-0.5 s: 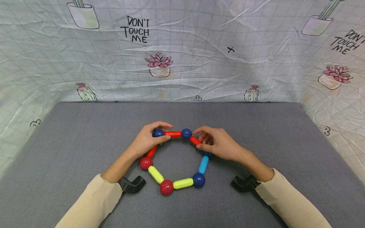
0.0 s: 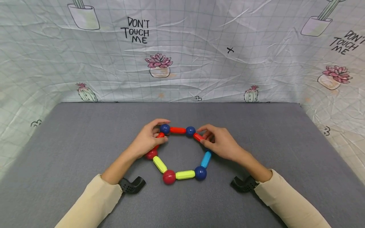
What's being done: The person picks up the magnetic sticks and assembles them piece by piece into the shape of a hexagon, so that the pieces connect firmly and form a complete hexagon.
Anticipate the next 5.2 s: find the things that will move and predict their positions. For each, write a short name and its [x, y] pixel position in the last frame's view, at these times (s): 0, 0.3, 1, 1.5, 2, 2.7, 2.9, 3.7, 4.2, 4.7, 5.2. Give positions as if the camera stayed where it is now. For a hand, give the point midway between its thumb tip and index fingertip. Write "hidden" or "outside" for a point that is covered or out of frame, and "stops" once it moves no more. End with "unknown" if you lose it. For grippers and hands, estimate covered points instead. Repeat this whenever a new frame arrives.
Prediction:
left hand: [167, 131] [164, 127] [158, 141] [159, 146] [162, 146] [167, 145] [167, 145] [163, 143] stops

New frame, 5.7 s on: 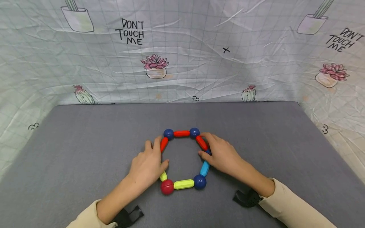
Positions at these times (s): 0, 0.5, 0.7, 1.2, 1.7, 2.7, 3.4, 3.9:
left hand: [163, 149] [159, 147] [159, 147] [161, 145] [161, 145] [159, 144] [156, 144] [155, 145]

